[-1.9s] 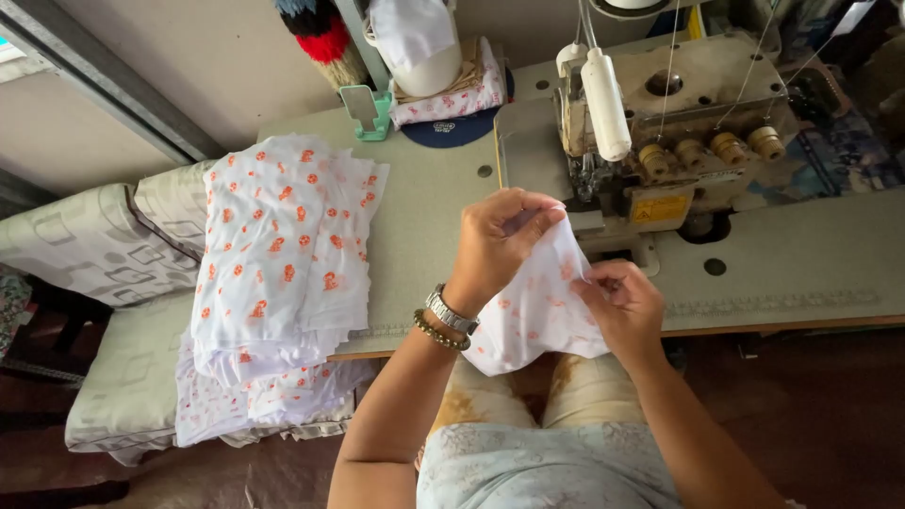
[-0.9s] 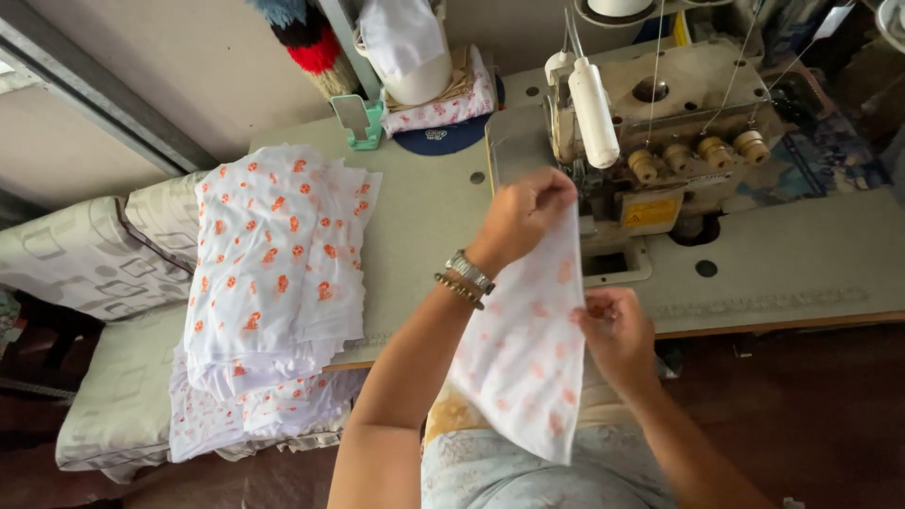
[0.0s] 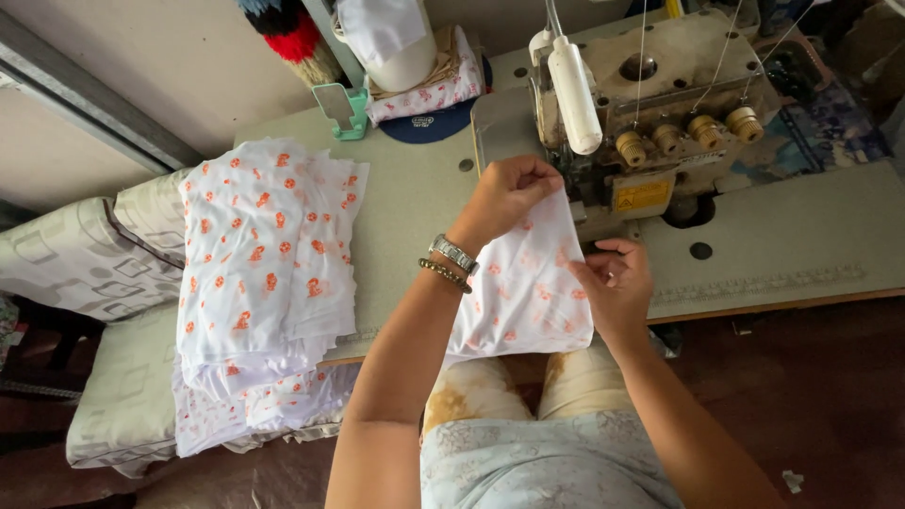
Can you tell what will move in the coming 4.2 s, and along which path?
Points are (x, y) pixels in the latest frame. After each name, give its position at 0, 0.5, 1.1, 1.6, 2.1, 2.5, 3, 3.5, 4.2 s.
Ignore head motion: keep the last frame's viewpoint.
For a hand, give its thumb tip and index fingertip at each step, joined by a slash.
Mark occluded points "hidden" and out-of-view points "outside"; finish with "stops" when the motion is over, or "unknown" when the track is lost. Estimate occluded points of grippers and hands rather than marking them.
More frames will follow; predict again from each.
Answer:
white fabric piece with orange print: (526, 287) (526, 286) (532, 300) (480, 277) (485, 275) (483, 274) (490, 278) (514, 277) (510, 278)
left hand: (554, 186)/(557, 184) (557, 188)/(561, 186) (559, 201)/(545, 199) (578, 232)/(568, 204) (583, 220)/(576, 189) (582, 223)/(576, 190) (585, 233)/(577, 193) (580, 412)/(571, 359) (496, 338)/(498, 328)
right hand: (569, 266)/(600, 248) (571, 267)/(601, 253) (576, 285)/(589, 278) (580, 288)/(593, 281) (585, 271)/(597, 266) (569, 315)/(568, 302) (562, 376)/(549, 368) (572, 351)/(565, 367) (513, 357)/(515, 326)

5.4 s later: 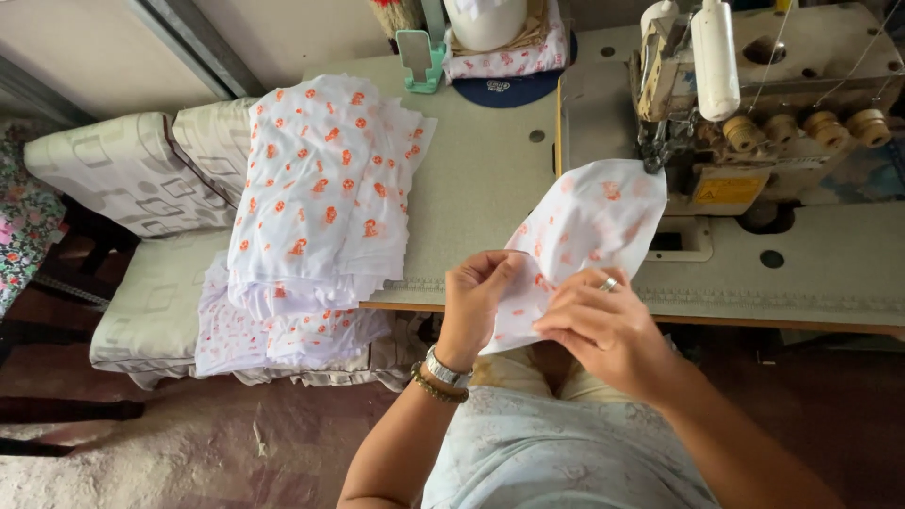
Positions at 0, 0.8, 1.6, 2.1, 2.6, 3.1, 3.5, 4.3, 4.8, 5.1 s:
white fabric piece with orange print: (577, 238) (574, 224) (582, 260) (591, 256) stops
left hand: (521, 255)/(524, 259) (538, 268)/(547, 261) (596, 406)/(598, 399) (635, 403)/(617, 405) (639, 405)/(625, 406) (646, 412)/(635, 412) (640, 411)/(628, 413) (628, 415)/(619, 415) (626, 417)/(619, 416) (601, 405)/(602, 406)
right hand: (535, 324)/(542, 334) (551, 267)/(552, 270) (659, 249)/(684, 229) (650, 254)/(653, 250) (650, 233)/(650, 245) (644, 217)/(633, 222) (645, 242)/(667, 275) (645, 312)/(646, 314) (646, 314)/(660, 315) (653, 310)/(642, 303)

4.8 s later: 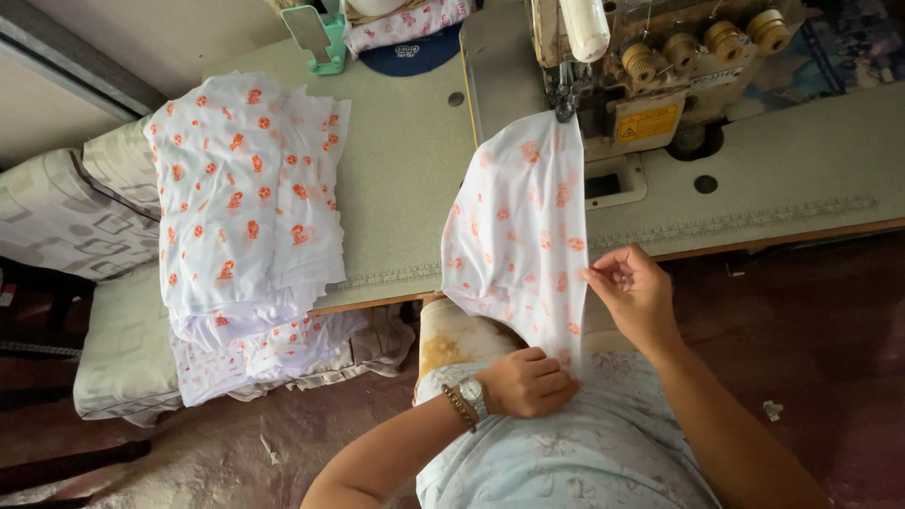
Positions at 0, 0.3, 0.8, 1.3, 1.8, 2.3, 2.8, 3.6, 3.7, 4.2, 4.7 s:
white fabric piece with orange print: (520, 228) (518, 232) (517, 230) (530, 213) (529, 205) (539, 204) (542, 203) (542, 201) (541, 201) (540, 200) (539, 186)
left hand: (577, 385)/(571, 385) (545, 382)/(543, 385) (521, 372)/(526, 368) (482, 217)/(488, 207) (511, 163)/(513, 163) (527, 153)/(529, 150) (527, 154)/(525, 147) (526, 151)/(528, 147) (525, 150)/(527, 148) (524, 147)/(527, 145) (524, 133)/(506, 142)
right hand: (585, 275)/(599, 273) (590, 270)/(578, 265) (583, 275)/(575, 268) (579, 280)/(575, 271) (563, 281)/(568, 273) (581, 281)/(578, 273) (580, 284)/(581, 276) (582, 287)/(581, 282) (582, 287)/(581, 283) (583, 285)/(583, 279) (578, 266)/(581, 263)

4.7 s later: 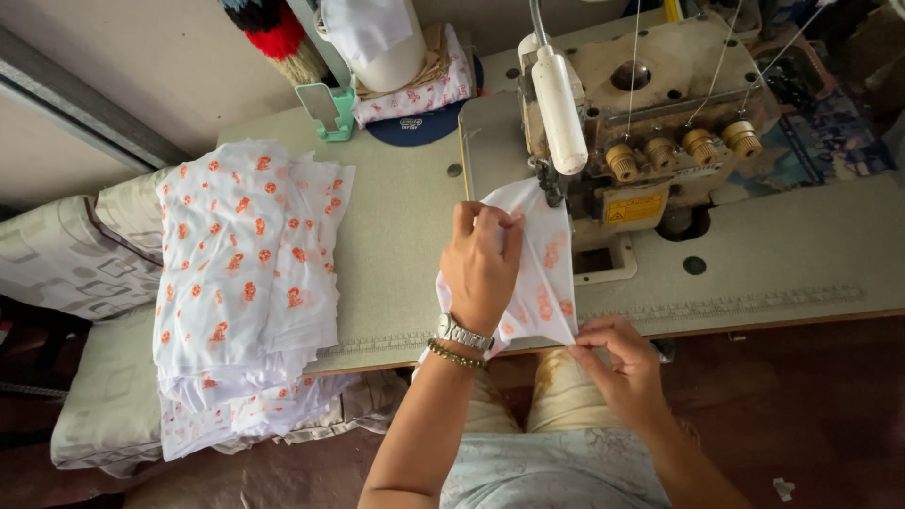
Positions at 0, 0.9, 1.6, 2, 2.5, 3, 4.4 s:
white fabric piece with orange print: (533, 269) (526, 229) (520, 206) (516, 193) (512, 178) (505, 174) (483, 178)
left hand: (519, 219)/(502, 226) (510, 224)/(505, 200) (509, 212)/(504, 181) (508, 203)/(499, 170) (498, 185)/(487, 158) (491, 176)/(476, 154) (452, 158)/(454, 167)
right hand: (573, 349)/(575, 346) (565, 303)/(569, 297) (564, 267)/(570, 262) (567, 247)/(572, 242) (567, 229)/(562, 219) (568, 229)/(567, 207) (553, 299)/(552, 297)

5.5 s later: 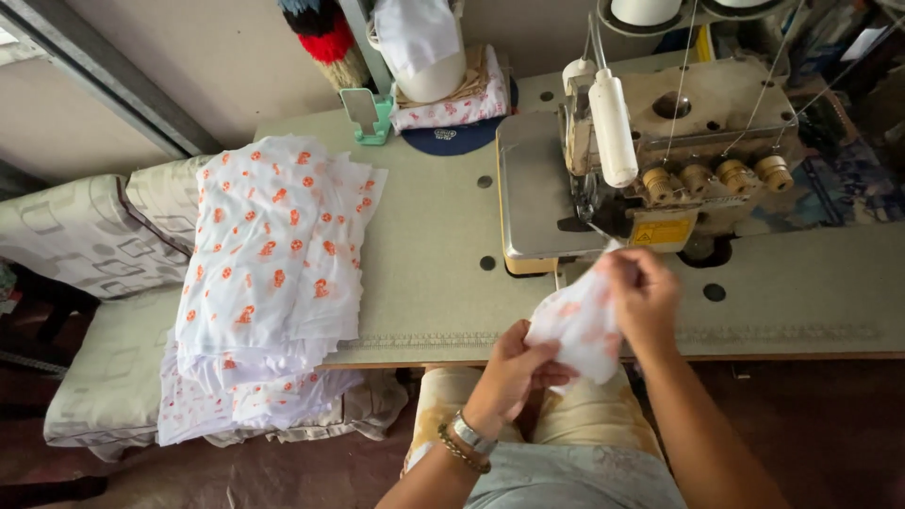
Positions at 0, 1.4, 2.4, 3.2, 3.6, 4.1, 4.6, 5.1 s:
white fabric piece with orange print: (583, 322) (484, 417) (426, 276) (418, 267) stops
white fabric piece with orange print: (256, 249) (256, 249) (256, 249) (256, 249) (252, 242) (246, 242) (232, 244) (199, 216)
left hand: (557, 342)/(550, 338) (398, 429)/(396, 418) (404, 255)/(407, 232) (344, 295)/(353, 285) (261, 345)/(252, 332) (225, 328)/(226, 327) (226, 334)/(172, 293) (55, 286)/(80, 280)
right hand: (614, 258)/(608, 264) (618, 379)/(612, 364) (434, 323)/(423, 316) (447, 320)/(438, 310) (357, 317)/(352, 315) (274, 315)/(267, 308) (216, 315)/(220, 311) (256, 333)/(228, 329)

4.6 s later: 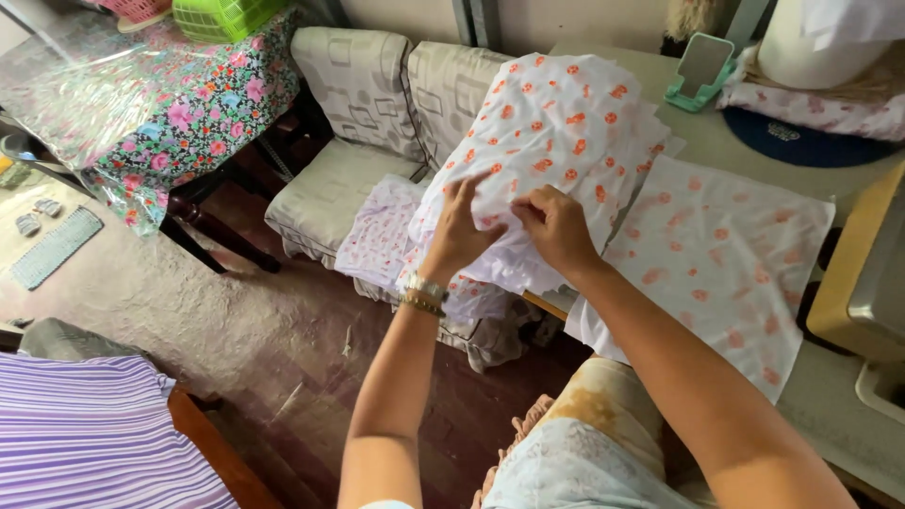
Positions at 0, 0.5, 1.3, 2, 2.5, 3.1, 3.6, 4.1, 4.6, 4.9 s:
white fabric piece with orange print: (526, 148) (507, 108) (565, 24) (514, 127) (529, 115) stops
left hand: (505, 229)/(490, 171) (408, 118)/(428, 122) (434, 2)/(453, 4) (484, 177)/(462, 166) (493, 180)/(502, 175) (492, 189)/(496, 184) (496, 202)/(496, 196) (494, 198)/(493, 200) (502, 196)/(502, 198) (494, 184)/(497, 174)
right hand: (509, 209)/(513, 206) (525, 242)/(507, 225) (522, 237)/(517, 233) (516, 233)/(516, 232) (522, 218)/(521, 213) (537, 194)/(523, 185) (512, 203)/(515, 190) (499, 205)/(507, 186) (499, 210)/(513, 188) (517, 224)/(521, 222)

